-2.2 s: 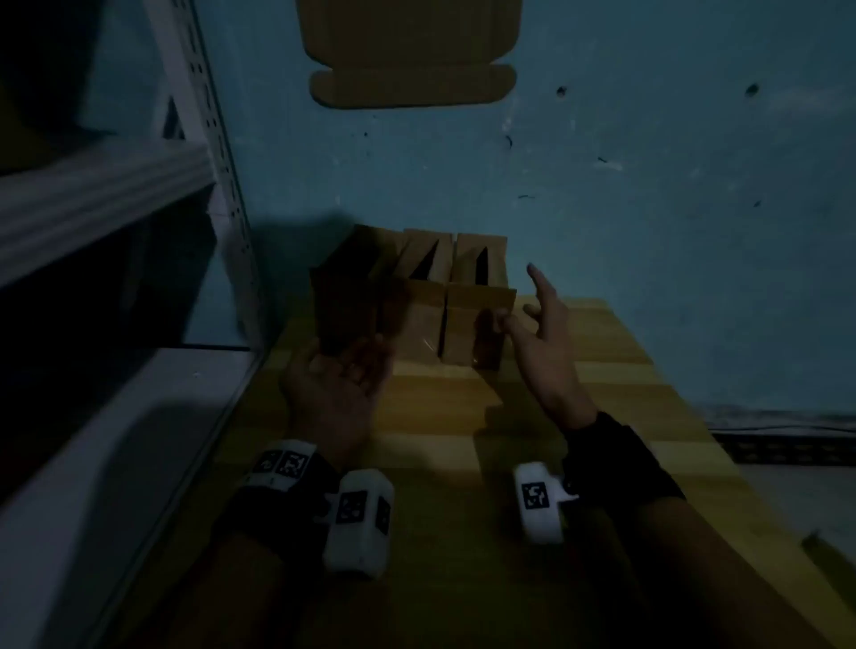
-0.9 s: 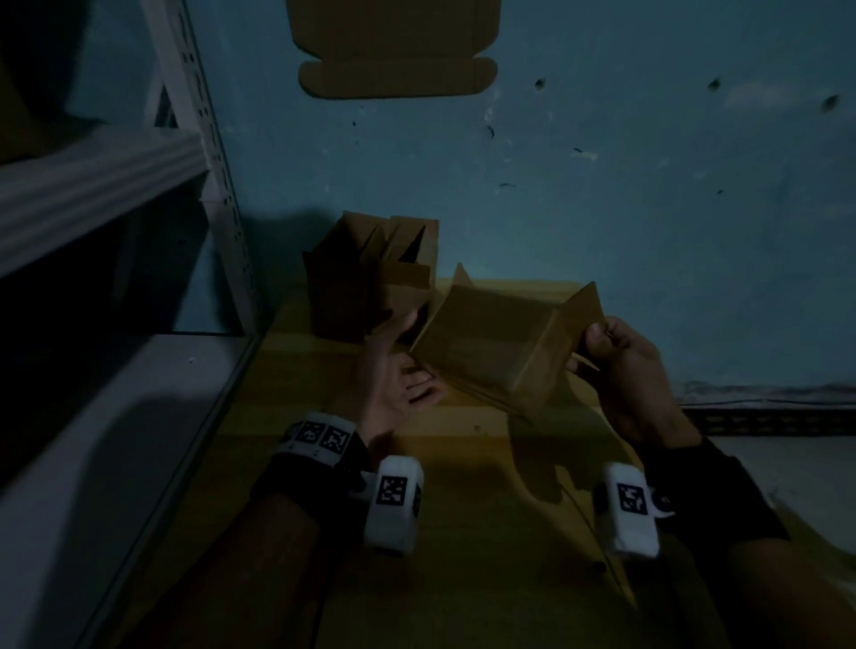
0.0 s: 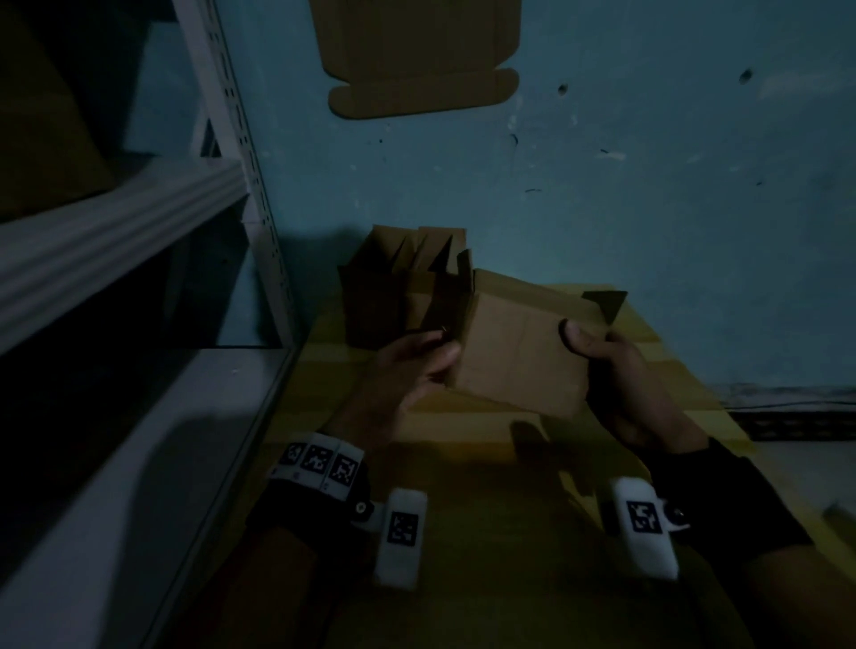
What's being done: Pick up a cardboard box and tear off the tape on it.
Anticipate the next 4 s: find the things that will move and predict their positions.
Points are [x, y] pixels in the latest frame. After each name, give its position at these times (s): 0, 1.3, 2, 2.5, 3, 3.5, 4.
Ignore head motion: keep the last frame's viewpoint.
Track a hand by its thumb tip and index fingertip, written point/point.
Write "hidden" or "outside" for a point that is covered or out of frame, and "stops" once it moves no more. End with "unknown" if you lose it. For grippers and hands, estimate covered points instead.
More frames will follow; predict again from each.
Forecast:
left hand: [454, 350]/[448, 336] [449, 371]/[450, 358] [451, 334]/[451, 353] [443, 357]/[440, 356] [443, 355]/[445, 352] [445, 359]/[444, 355] [439, 345]/[441, 343]
right hand: [562, 321]/[550, 316] [599, 311]/[560, 310] [599, 307]/[559, 295] [591, 305]/[548, 302] [592, 304]/[551, 301] [595, 303]/[557, 297] [603, 308]/[561, 301]

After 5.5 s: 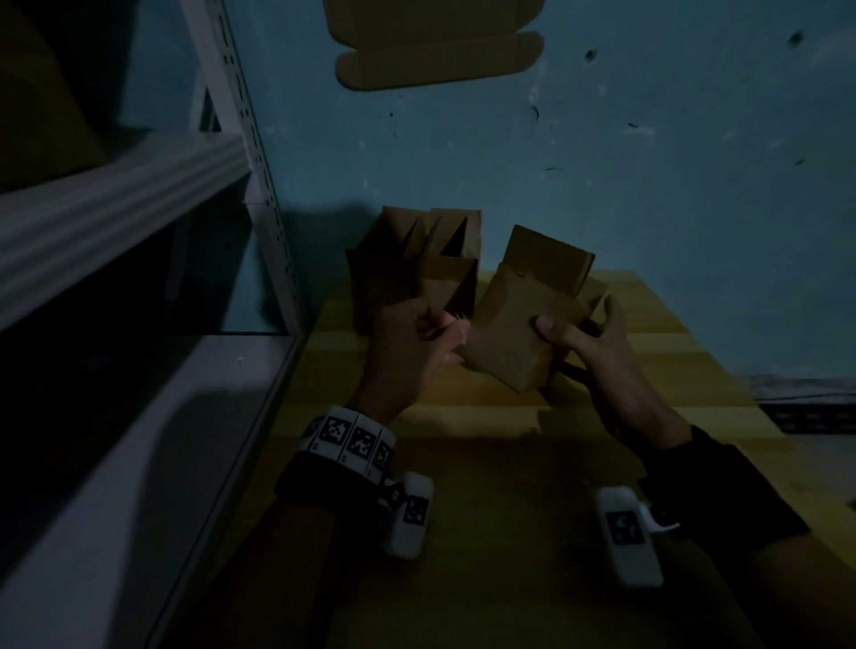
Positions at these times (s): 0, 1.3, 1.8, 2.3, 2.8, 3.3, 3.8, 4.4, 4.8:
small brown cardboard box: [530, 316] [541, 316] [533, 313] [526, 313] [544, 318] [544, 307] [535, 298] [500, 313] [489, 285]
strip of clear tape: hidden [511, 372] [510, 363] [511, 376] [531, 380] [532, 366] [572, 385] [555, 399] [562, 368]
left hand: [459, 328]/[452, 330] [502, 361]/[498, 358] [494, 356]/[505, 342] [503, 373]/[498, 362] [514, 385]/[506, 372] [497, 352]/[497, 353] [514, 337]/[458, 277] [488, 312]/[443, 309] [470, 303]/[453, 286]
right hand: [542, 326]/[593, 287] [539, 313]/[584, 309] [542, 309]/[570, 311] [539, 311]/[567, 308] [570, 304]/[576, 319] [581, 290]/[585, 296] [593, 283]/[608, 273] [584, 296]/[560, 334] [579, 301]/[555, 382]

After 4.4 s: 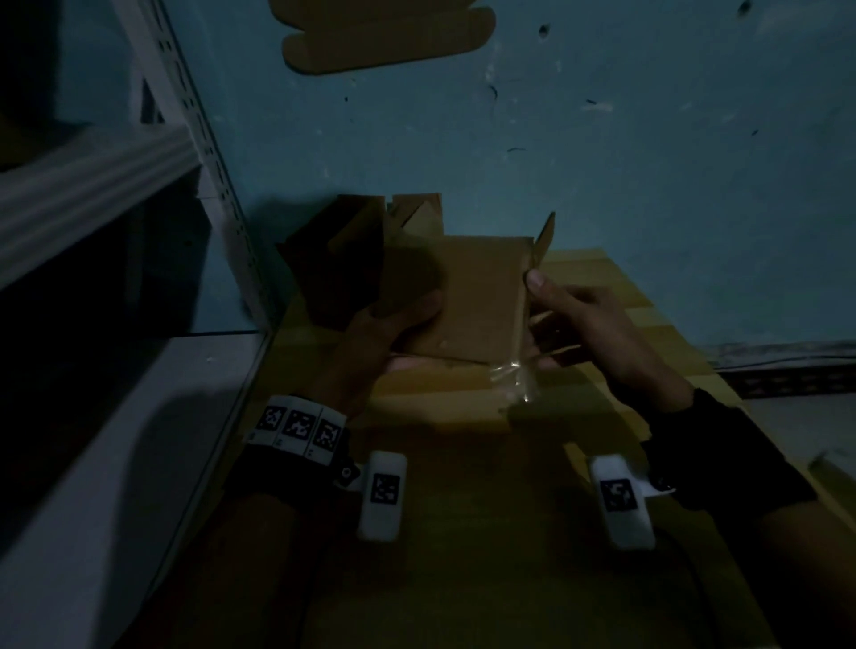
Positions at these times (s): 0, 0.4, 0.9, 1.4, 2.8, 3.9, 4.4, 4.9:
small brown cardboard box: [459, 297] [445, 269] [434, 269] [428, 258] [438, 268] [458, 282] [502, 323] [498, 322]
strip of clear tape: [516, 380] [517, 349] [509, 322] [515, 314] [528, 313] [554, 304] [575, 324] [568, 329]
left hand: [443, 297]/[405, 297] [426, 289]/[411, 273] [418, 290]/[413, 275] [402, 261]/[408, 271] [396, 262]/[401, 275] [410, 293]/[412, 299] [434, 361]/[430, 347] [467, 391]/[462, 351]
right hand: [536, 276]/[519, 315] [529, 281]/[512, 363] [505, 311]/[514, 348] [517, 316]/[522, 346] [530, 316]/[534, 337] [572, 313]/[571, 304] [597, 319]/[595, 315] [593, 325]/[590, 318]

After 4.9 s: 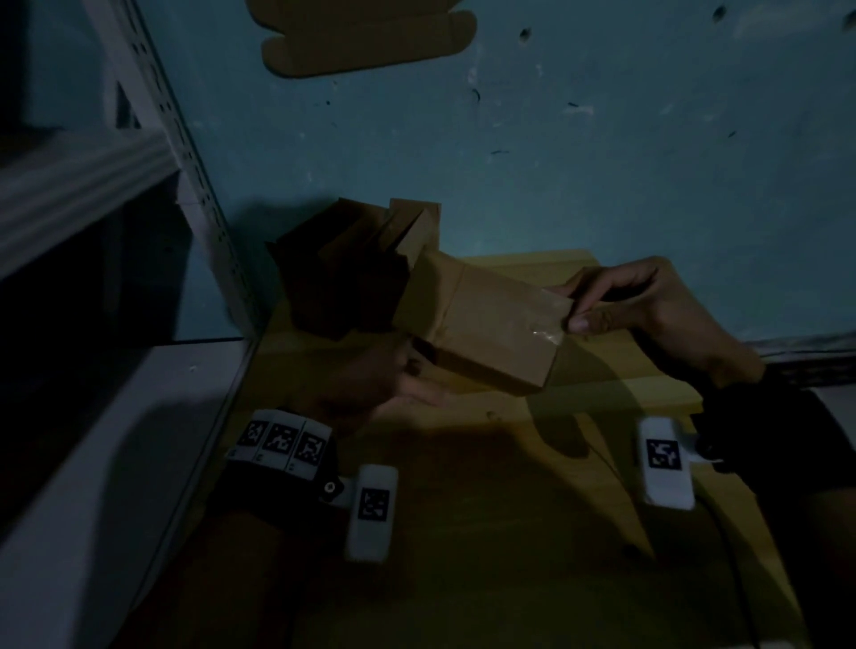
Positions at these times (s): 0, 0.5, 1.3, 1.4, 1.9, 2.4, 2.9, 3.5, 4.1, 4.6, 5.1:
small brown cardboard box: [484, 325] [469, 331] [463, 332] [465, 330] [471, 333] [471, 331] [465, 334] [462, 333] [474, 336] [473, 339] [454, 320]
strip of clear tape: [554, 332] [540, 330] [548, 315] [558, 314] [538, 320] [546, 311] [546, 330] [549, 330] [560, 308] [549, 307] [540, 276]
left hand: [455, 396]/[448, 356] [487, 344]/[480, 347] [471, 339]/[457, 332] [475, 343]/[459, 338] [496, 365]/[482, 353] [486, 362]/[481, 362] [465, 372]/[477, 368] [484, 369]/[456, 362] [476, 390]/[454, 337] [428, 370]/[427, 300] [447, 383]/[419, 313]
right hand: [577, 327]/[574, 320] [558, 322]/[559, 319] [568, 270]/[564, 305] [593, 242]/[557, 298] [537, 326]/[545, 318] [540, 306]/[554, 316] [534, 307]/[551, 321] [547, 288]/[550, 313] [558, 271]/[542, 300] [555, 265]/[543, 278] [503, 337]/[515, 281]

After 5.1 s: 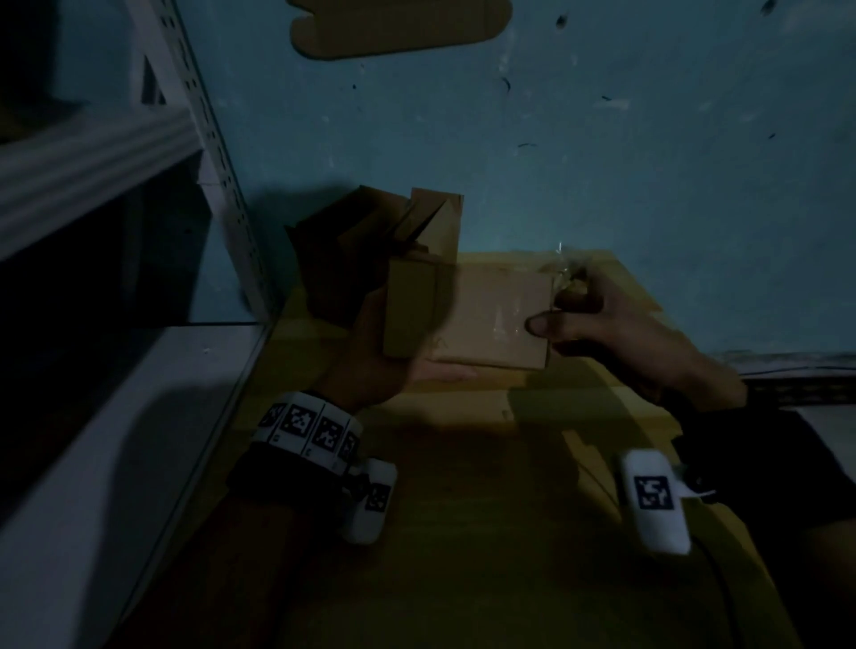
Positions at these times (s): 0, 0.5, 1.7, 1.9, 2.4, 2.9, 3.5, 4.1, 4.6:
small brown cardboard box: [475, 314] [477, 337] [462, 322] [465, 315] [485, 316] [483, 334] [480, 328] [470, 325] [464, 334]
strip of clear tape: [567, 273] [553, 295] [564, 323] [571, 329] [539, 319] [546, 334] [566, 317] [571, 338] [540, 366]
left hand: [465, 378]/[440, 305] [463, 398]/[424, 306] [454, 377]/[419, 315] [454, 366]/[436, 306] [431, 274]/[436, 304] [446, 313]/[430, 327] [425, 300]/[425, 317] [409, 295]/[409, 311] [407, 300]/[406, 318]
right hand: [526, 334]/[539, 278] [530, 305]/[526, 276] [551, 270]/[521, 310] [554, 276]/[520, 306] [531, 291]/[554, 287] [553, 286]/[550, 301] [588, 273]/[585, 291] [595, 295]/[589, 275] [599, 274]/[578, 278]

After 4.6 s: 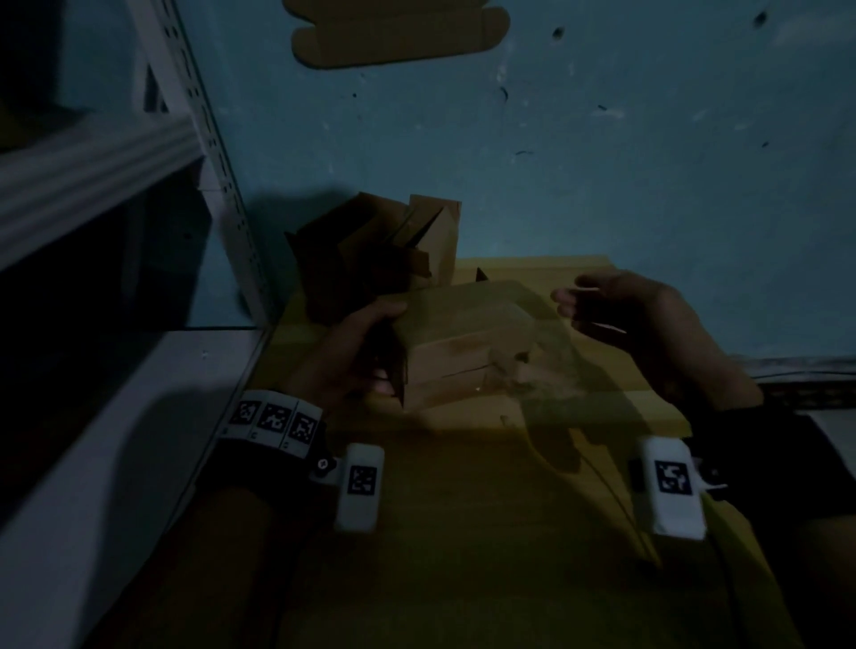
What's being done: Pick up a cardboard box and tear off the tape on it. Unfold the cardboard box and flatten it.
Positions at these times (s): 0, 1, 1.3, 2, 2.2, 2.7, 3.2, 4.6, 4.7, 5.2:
small brown cardboard box: [463, 340] [462, 353] [462, 351] [461, 348] [462, 349] [458, 354] [441, 349] [461, 307] [461, 310] [468, 313]
strip of clear tape: [538, 372] [529, 396] [533, 386] [513, 389] [511, 375] [517, 375] [554, 386] [517, 388] [517, 390] [519, 397]
left hand: [406, 306]/[405, 324] [443, 325]/[428, 350] [442, 323]/[423, 346] [440, 321]/[419, 344] [441, 324]/[417, 344] [427, 325]/[419, 365] [395, 305]/[410, 322] [423, 303]/[403, 280] [435, 313]/[403, 280] [436, 331]/[385, 270]
right hand: [596, 282]/[575, 285] [506, 384]/[515, 344] [522, 351]/[546, 384] [487, 372]/[509, 392] [496, 368]/[510, 378] [502, 379]/[508, 387] [520, 372]/[524, 378] [512, 337]/[516, 289] [513, 337]/[517, 291] [527, 332]/[509, 313]

